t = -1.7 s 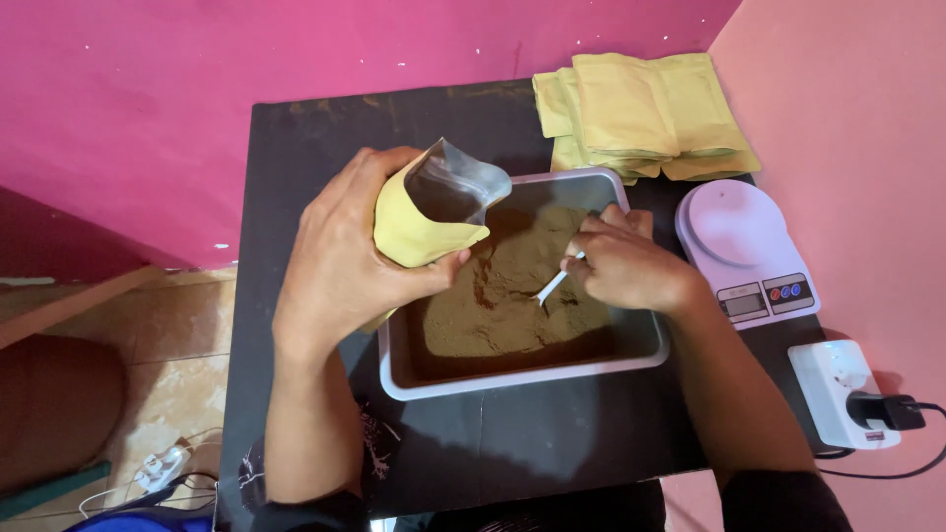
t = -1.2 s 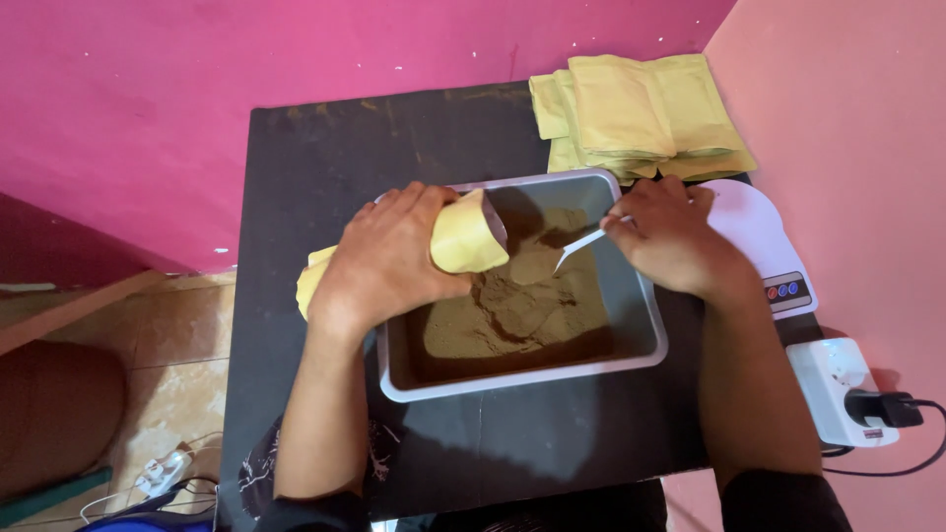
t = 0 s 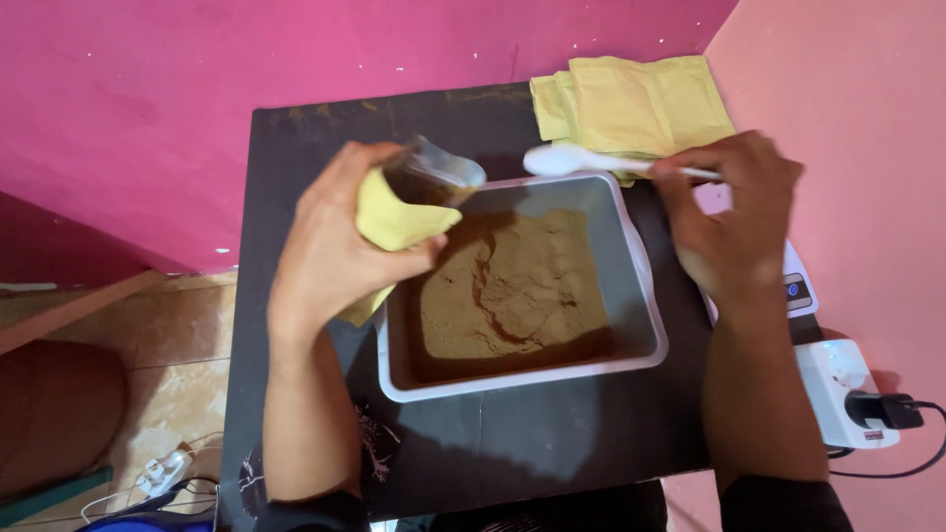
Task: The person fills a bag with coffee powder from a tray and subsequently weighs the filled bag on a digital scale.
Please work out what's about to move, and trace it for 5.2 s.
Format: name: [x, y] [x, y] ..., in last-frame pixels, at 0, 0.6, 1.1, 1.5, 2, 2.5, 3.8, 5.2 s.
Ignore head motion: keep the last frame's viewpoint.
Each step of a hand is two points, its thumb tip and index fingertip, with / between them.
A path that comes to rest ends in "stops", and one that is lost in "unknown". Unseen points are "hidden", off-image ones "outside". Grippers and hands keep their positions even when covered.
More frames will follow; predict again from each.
yellow foil-lined pouch: [399, 219] [366, 217] [435, 246] [439, 248] [441, 251] [441, 241] stops
white plastic spoon: [621, 164] [544, 276] [554, 251] [602, 218] [614, 203] [600, 196] [545, 246] [621, 190]
left hand: [438, 244]/[408, 159] [412, 238]/[361, 143] [486, 282]/[481, 190] [489, 290]/[488, 191] [491, 298]/[489, 195] [476, 287]/[470, 184] [481, 290]/[483, 191] [475, 286]/[481, 189]
right hand: [656, 167]/[666, 176] [540, 268]/[557, 274] [564, 227]/[566, 252] [623, 186]/[624, 208] [645, 174]/[641, 190] [652, 184]/[639, 185] [565, 221]/[561, 246] [672, 167]/[672, 177]

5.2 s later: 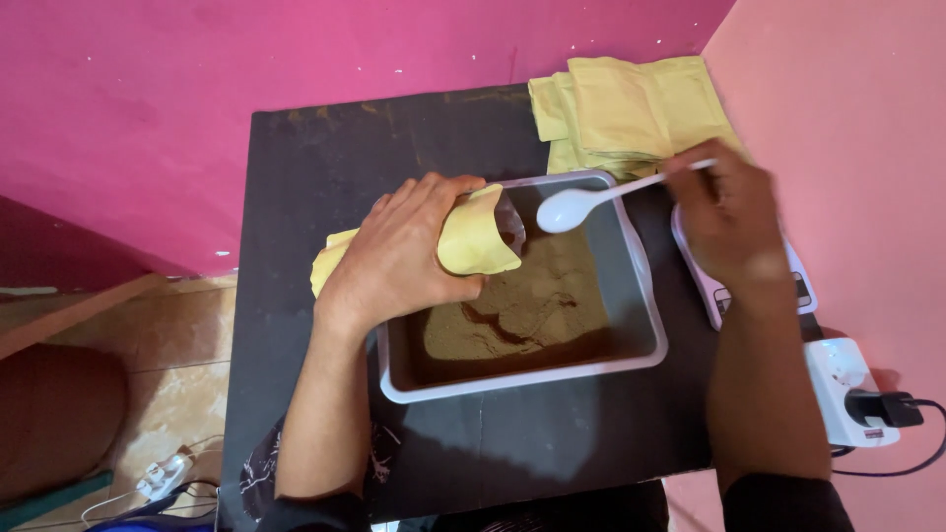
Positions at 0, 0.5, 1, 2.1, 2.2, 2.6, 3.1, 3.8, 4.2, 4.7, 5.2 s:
yellow foil-lined pouch: [440, 242] [442, 244] [444, 243] [443, 243] [437, 241] [395, 217] [308, 195] [466, 152] [826, 164] [850, 147] [866, 173]
white plastic spoon: [621, 189] [535, 293] [597, 232] [549, 219] [596, 191] [558, 240] [572, 334] stops
left hand: [476, 286]/[482, 189] [481, 288]/[483, 191] [478, 290]/[488, 192] [478, 288]/[485, 190] [472, 282]/[475, 184] [427, 241]/[407, 141] [299, 187]/[235, 154] [513, 181]/[439, 115] [873, 160]/[848, 68] [892, 141]/[862, 63] [928, 182]/[882, 49]
right hand: [671, 166]/[671, 176] [539, 271]/[543, 290] [622, 201]/[617, 223] [600, 221]/[595, 218] [657, 191]/[661, 198] [597, 237]/[583, 241] [735, 329]/[771, 300] [712, 354]/[720, 310] [656, 364]/[662, 329] stops

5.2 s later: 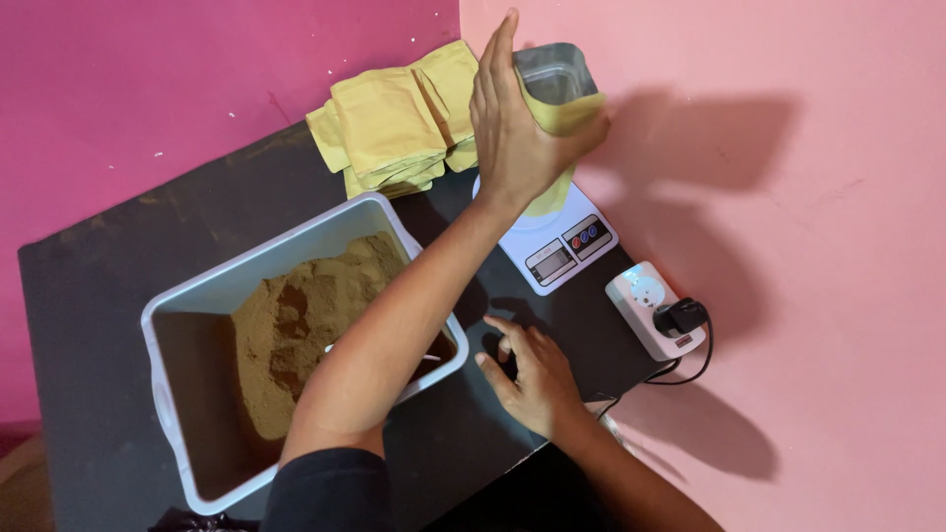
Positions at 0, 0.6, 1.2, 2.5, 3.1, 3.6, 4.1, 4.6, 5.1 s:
yellow foil-lined pouch: [559, 126] [553, 125] [467, 143] [400, 240] [426, 210] [548, 198] [564, 228] [546, 129] [537, 124]
left hand: [611, 116]/[509, 15] [615, 123]/[479, 41] [517, 137]/[461, 127] outside/[450, 434] outside/[317, 423] [317, 477]/[306, 371] [527, 236]/[524, 244] [522, 156]/[514, 176] [542, 168]/[497, 124]
right hand: [483, 358]/[488, 320] [481, 358]/[489, 318] [536, 309]/[559, 275] [441, 217]/[476, 184] [473, 206]/[483, 189] [552, 232]/[502, 226] [590, 268]/[520, 285] [570, 310]/[520, 327] [559, 309]/[524, 335]

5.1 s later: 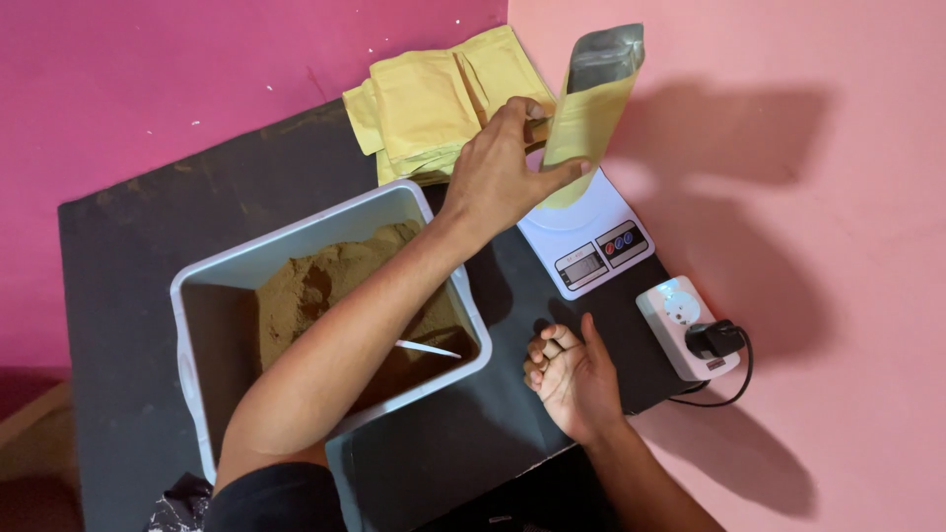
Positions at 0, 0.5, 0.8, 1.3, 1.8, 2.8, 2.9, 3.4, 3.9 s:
yellow foil-lined pouch: [588, 121] [588, 117] [605, 124] [480, 488] [375, 464] [416, 427] [417, 426] [421, 445] [426, 451]
left hand: [588, 169]/[544, 118] [588, 151]/[541, 145] [580, 172]/[570, 173] [434, 511]/[447, 483] [349, 457]/[348, 455] [267, 518]/[225, 485] [269, 525]/[223, 486] [323, 482]/[267, 450] [331, 484]/[235, 464]
right hand: [587, 315]/[549, 339] [586, 315]/[547, 338] [595, 329]/[567, 340] [509, 503]/[504, 441] [405, 420]/[403, 411] [417, 491]/[401, 434] [415, 491]/[403, 425] [415, 505]/[403, 443] [418, 507]/[411, 452]

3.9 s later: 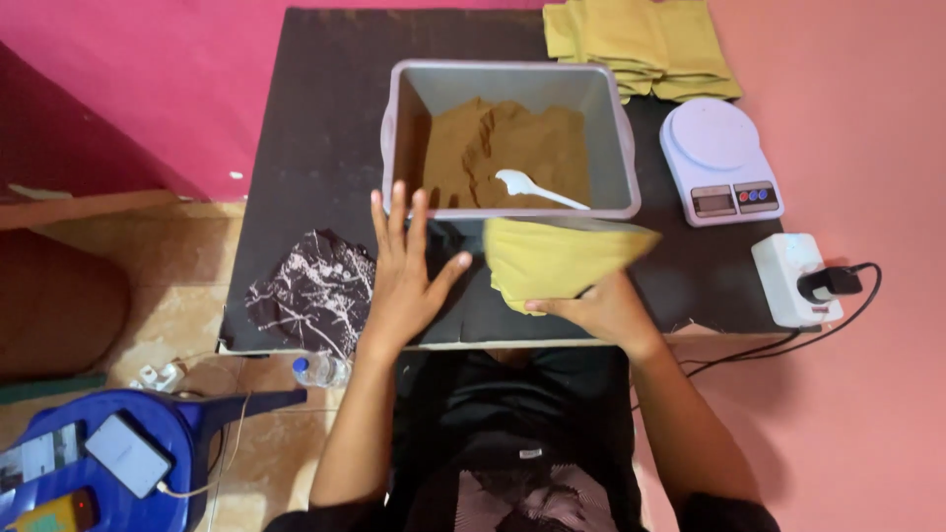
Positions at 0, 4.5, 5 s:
yellow foil-lined pouch: [559, 262] [550, 281] [576, 265]
right hand: [532, 306]/[543, 260] [514, 302]/[517, 257] [530, 297]/[523, 254]

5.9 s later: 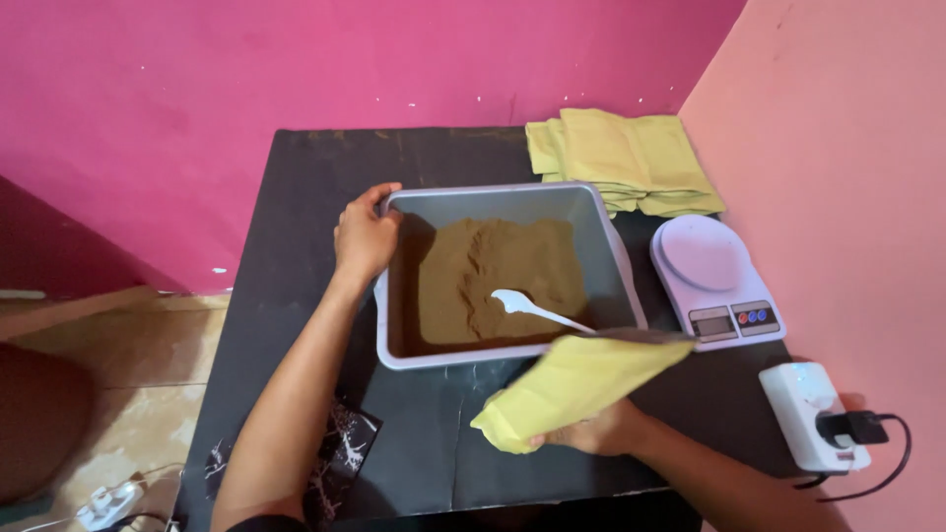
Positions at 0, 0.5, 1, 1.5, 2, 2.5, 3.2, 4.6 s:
yellow foil-lined pouch: [576, 387] [534, 410] [533, 409] [547, 403] [545, 400] [540, 401] [517, 394] [514, 404]
left hand: [392, 214]/[399, 186] [389, 203]/[389, 203] [432, 243]/[430, 237] [523, 398]/[490, 390] [528, 400]/[497, 380] [478, 369]/[465, 339] [382, 229]/[363, 218] [383, 234]/[370, 218]
right hand: [529, 441]/[509, 397] [523, 450]/[503, 404] [518, 456]/[506, 415] [514, 452]/[511, 396] [574, 390]/[585, 382] [542, 447]/[534, 364] [514, 442]/[506, 421] [517, 447]/[495, 410]

